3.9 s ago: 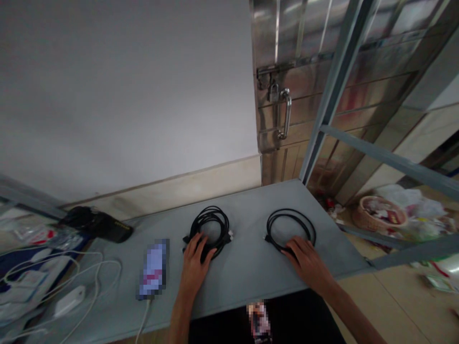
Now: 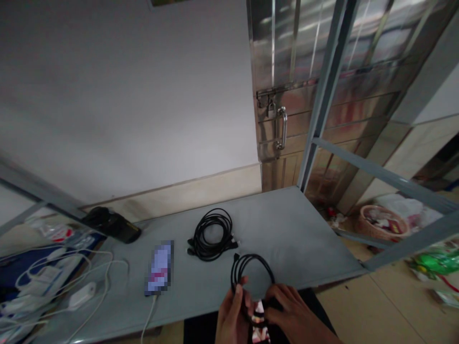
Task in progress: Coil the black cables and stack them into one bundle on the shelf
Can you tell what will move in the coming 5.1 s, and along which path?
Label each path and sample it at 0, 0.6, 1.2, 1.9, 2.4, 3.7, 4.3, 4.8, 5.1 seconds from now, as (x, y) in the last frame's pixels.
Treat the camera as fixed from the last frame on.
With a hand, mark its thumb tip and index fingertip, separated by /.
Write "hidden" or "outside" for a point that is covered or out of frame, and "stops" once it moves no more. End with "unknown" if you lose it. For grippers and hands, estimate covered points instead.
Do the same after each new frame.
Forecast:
black cable: (252, 276) (249, 264) (213, 235) (216, 232) (257, 219) (262, 228) stops
left hand: (238, 287)/(246, 280) (227, 276)/(237, 280) (202, 241)/(197, 241) (206, 234)/(199, 219) (244, 219)/(239, 206) (219, 207)/(230, 209) (198, 214)/(207, 221) stops
right hand: (272, 324)/(264, 319) (267, 291)/(266, 261) (223, 235)/(226, 230) (223, 229)/(227, 210) (261, 210)/(256, 204) (284, 187)/(279, 197) (288, 187)/(288, 204) (286, 188)/(288, 205) (284, 189)/(287, 205)

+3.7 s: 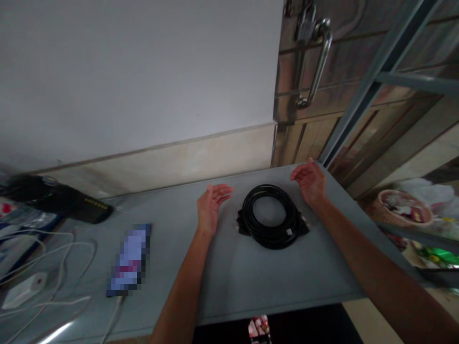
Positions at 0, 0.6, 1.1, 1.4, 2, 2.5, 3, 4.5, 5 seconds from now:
black cable: (270, 214) (270, 214) (270, 214) (270, 214) (270, 214) (270, 214) (270, 214) (279, 192) (310, 155)
left hand: (210, 184)/(226, 187) (179, 192)/(192, 202) (184, 190)/(197, 201) (181, 191)/(193, 202) (178, 193)/(190, 201) (181, 193)/(192, 201) (180, 191)/(192, 201) (178, 192)/(188, 202) (178, 192)/(188, 202)
right hand: (311, 157)/(298, 173) (318, 158)/(312, 184) (314, 159)/(311, 185) (310, 161)/(309, 185) (312, 159)/(310, 183) (313, 158)/(310, 185) (314, 157)/(311, 182) (278, 191)/(289, 193) (315, 134)/(316, 143)

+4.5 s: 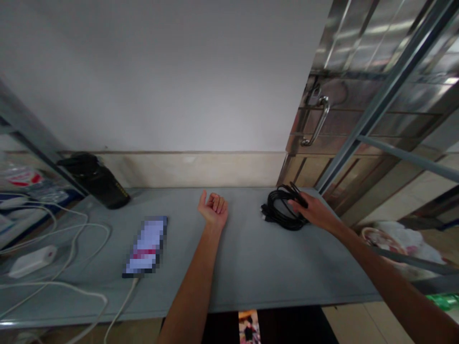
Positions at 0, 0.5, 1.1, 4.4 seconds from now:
black cable: (288, 203) (317, 175) (355, 106) (230, 202)
left hand: (205, 190)/(213, 199) (205, 190)/(213, 199) (227, 186)/(235, 190) (219, 199)/(214, 193)
right hand: (288, 202)/(295, 206) (322, 161)/(320, 169) (385, 86)/(358, 106) (229, 216)/(229, 214)

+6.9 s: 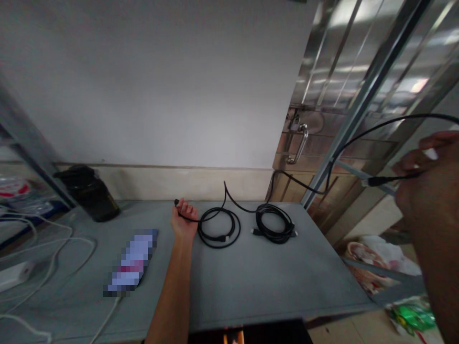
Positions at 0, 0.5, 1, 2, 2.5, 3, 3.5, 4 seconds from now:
black cable: (290, 178) (272, 198) (220, 220) (230, 209) (228, 215) (227, 215) (226, 220) (226, 222)
left hand: (174, 200)/(186, 203) (191, 199)/(201, 203) (197, 199)/(205, 203) (219, 201)/(217, 196) unknown
right hand: outside/(425, 142) (334, 162)/(312, 162) (210, 235)/(204, 225) (224, 230)/(213, 221) (216, 236)/(225, 208) (221, 232)/(219, 228) (212, 248)/(217, 236) (212, 249)/(216, 237)

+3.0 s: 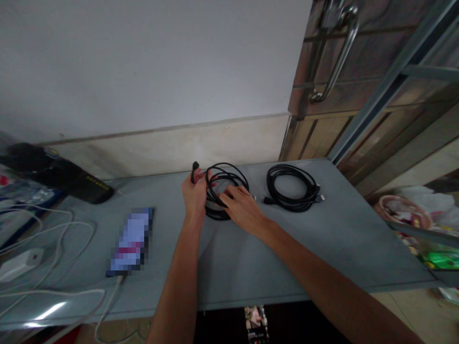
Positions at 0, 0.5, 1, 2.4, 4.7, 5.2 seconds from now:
black cable: (225, 185) (227, 191) (226, 193) (219, 193) hidden hidden
black cable: (292, 187) (292, 187) (292, 187) (294, 188) (329, 165) (305, 170)
left hand: (211, 170)/(206, 170) (212, 182)/(207, 176) (211, 187)/(207, 176) (240, 182)/(244, 183) (168, 173)/(173, 179) (190, 173)/(191, 169)
right hand: (222, 205)/(218, 201) (212, 224)/(218, 209) (213, 225)/(217, 210) (257, 182)/(260, 175) unknown

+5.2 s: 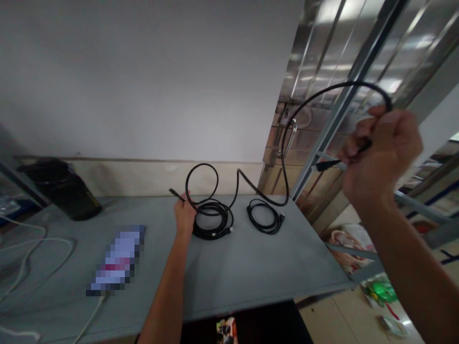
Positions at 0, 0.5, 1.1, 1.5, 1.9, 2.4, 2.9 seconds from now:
black cable: (271, 199) (211, 205) (221, 199) (223, 194) (216, 207) (216, 212) (214, 219)
right hand: (388, 111)/(371, 118) (210, 213)/(205, 209) (213, 219)/(208, 210) (216, 215)/(211, 210) (212, 222)/(207, 218) (204, 244)/(208, 226) outside/(232, 340)

